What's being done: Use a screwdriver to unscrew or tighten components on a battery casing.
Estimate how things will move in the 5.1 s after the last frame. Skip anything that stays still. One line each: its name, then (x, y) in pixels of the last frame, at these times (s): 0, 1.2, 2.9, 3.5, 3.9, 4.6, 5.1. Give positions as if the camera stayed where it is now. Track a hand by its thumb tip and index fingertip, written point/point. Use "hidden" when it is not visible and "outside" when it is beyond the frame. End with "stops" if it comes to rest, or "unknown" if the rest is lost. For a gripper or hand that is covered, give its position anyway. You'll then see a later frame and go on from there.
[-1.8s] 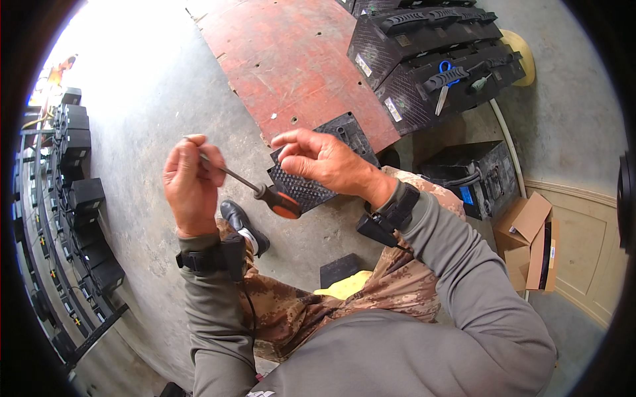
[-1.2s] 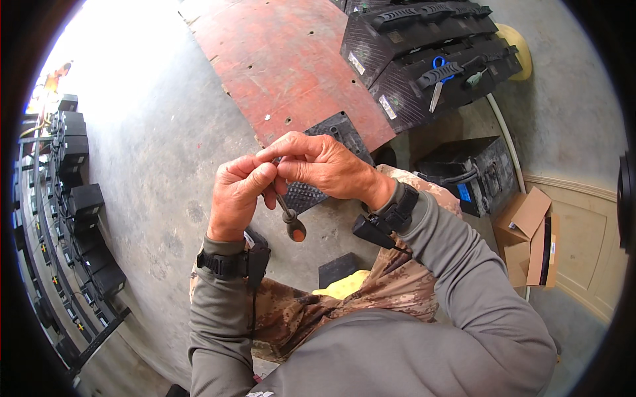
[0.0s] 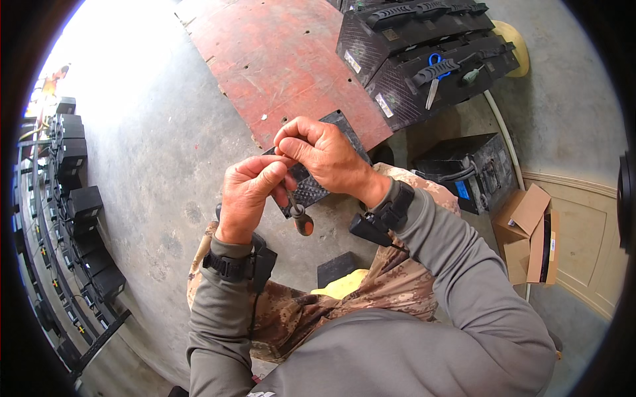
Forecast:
black and orange screwdriver: (297, 209) (312, 278) (355, 212) (354, 196) (352, 196) (269, 169) (254, 173)
left hand: (279, 162)/(290, 165) (269, 251)/(277, 255) unknown
right hand: (283, 142)/(279, 145) (485, 165)/(485, 161) (373, 222)/(363, 207) (373, 224)/(360, 190) (373, 215)/(366, 188) (280, 161)/(279, 146) (263, 178)/(256, 160)

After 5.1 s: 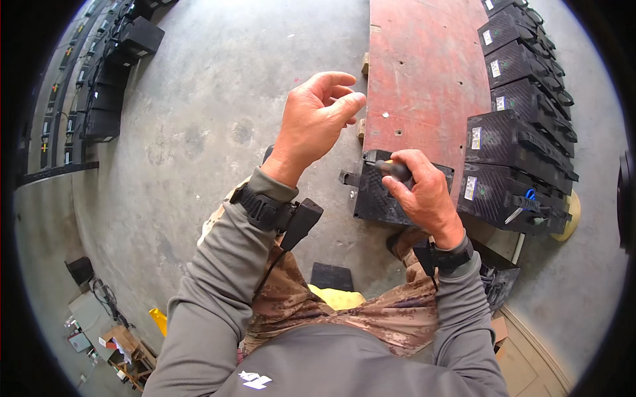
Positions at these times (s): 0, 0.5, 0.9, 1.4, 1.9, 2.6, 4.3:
black and orange screwdriver: (386, 167) (377, 166) (373, 161) stops
left hand: (361, 96)/(355, 83) (368, 92)/(362, 80) (375, 91)/(369, 81) (384, 95)/(379, 86) stops
right hand: (390, 178)/(397, 159) (376, 178)/(387, 157) (375, 172)/(386, 163) (374, 176)/(378, 163) (374, 177)/(382, 161) (378, 174)/(376, 157) (377, 178)/(378, 152)

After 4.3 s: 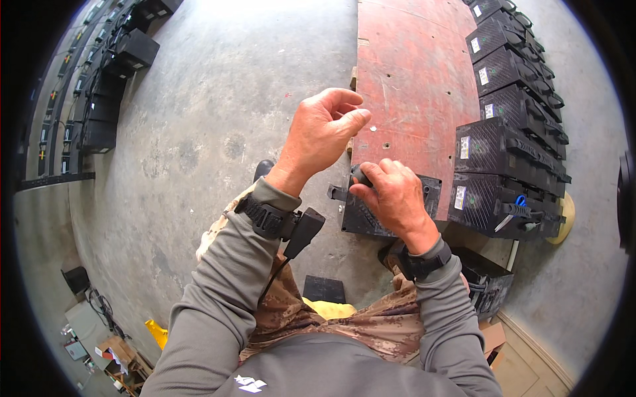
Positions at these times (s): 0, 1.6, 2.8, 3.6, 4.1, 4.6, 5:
right hand: (364, 192)/(364, 167) (365, 189)/(362, 169) (371, 194)/(367, 166) (369, 195)/(372, 160) (375, 198)/(373, 158) (371, 195)/(370, 164) (366, 197)/(369, 171)

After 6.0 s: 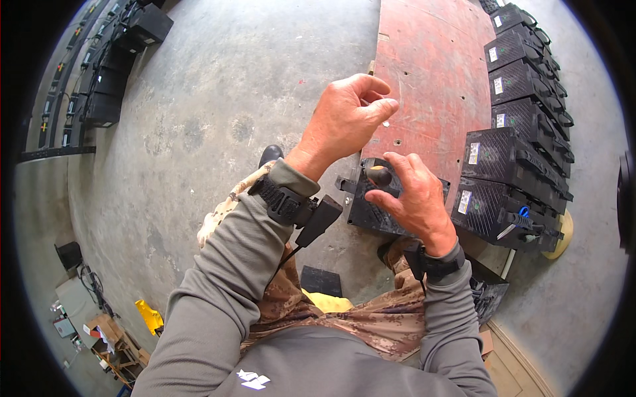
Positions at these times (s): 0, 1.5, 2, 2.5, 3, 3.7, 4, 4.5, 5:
black and orange screwdriver: (378, 175) (377, 173) (379, 174) (386, 174) (397, 175) (483, 170) (489, 172) (471, 162) (461, 157)
small metal screw: hidden hidden hidden hidden hidden (406, 123) (417, 128) (397, 103) (382, 94)
left hand: (393, 103)/(387, 92) (396, 103)/(389, 92) (395, 104)/(388, 95) (395, 104)/(390, 95) (396, 104)/(389, 96) (412, 129)/(412, 115) (417, 130)/(422, 120) (394, 105)/(407, 100) (381, 98)/(395, 94)
right hand: (379, 194)/(388, 159) (387, 194)/(390, 150) (378, 188)/(386, 165) (392, 189)/(402, 167) (411, 188)/(423, 166) (524, 195)/(513, 178) (524, 195)/(513, 180) (492, 193)/(491, 168) (495, 173)/(475, 162)

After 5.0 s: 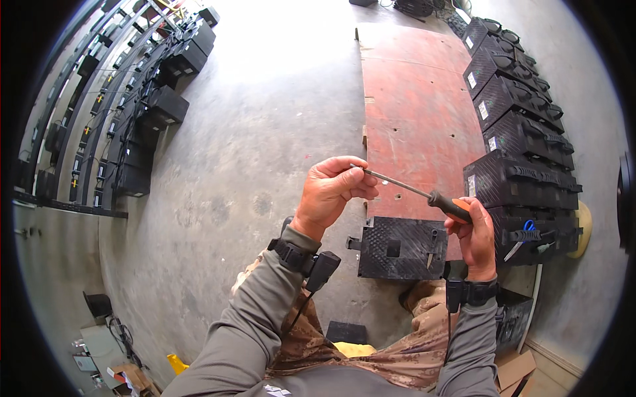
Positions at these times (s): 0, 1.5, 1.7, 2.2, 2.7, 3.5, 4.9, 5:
black and orange screwdriver: (435, 198) (422, 194) (420, 197) (419, 197) (416, 196) (409, 197) (396, 193) (395, 192)
left hand: (354, 169)/(364, 163) (335, 157)/(349, 156) (333, 157)/(347, 158) (332, 155)/(345, 157) (328, 154)/(345, 156) (323, 151)/(340, 157) (310, 146)/(328, 149) (310, 143)/(328, 147)
right hand: (475, 202)/(457, 197) (455, 211)/(453, 193) (462, 204)/(448, 198) (462, 204)/(446, 198) (457, 207)/(444, 199) (443, 213)/(437, 200) (435, 201)/(424, 200) (429, 204)/(423, 197)

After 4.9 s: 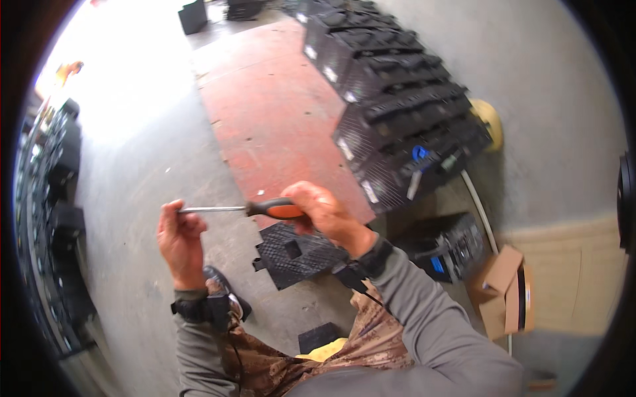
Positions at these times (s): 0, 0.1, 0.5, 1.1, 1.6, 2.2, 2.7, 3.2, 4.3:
black and orange screwdriver: (251, 208) (251, 207) (242, 207) (247, 201) (256, 201) (263, 195) (263, 202) (258, 204) (262, 210)
left hand: (163, 209)/(178, 203) (163, 206)/(178, 201) (156, 205)/(173, 201) (165, 197)/(182, 193) (171, 192)/(188, 187) (178, 183)/(197, 180) (182, 178)/(202, 175) (179, 178)/(197, 175) (180, 181)/(200, 180)
right hand: (289, 195)/(283, 199) (285, 202)/(280, 196) (286, 192)/(279, 203) (291, 203)/(291, 197) (308, 207)/(302, 202) (307, 207)/(310, 196) (311, 224)/(310, 204) (307, 230)/(305, 210) (303, 230)/(300, 207)

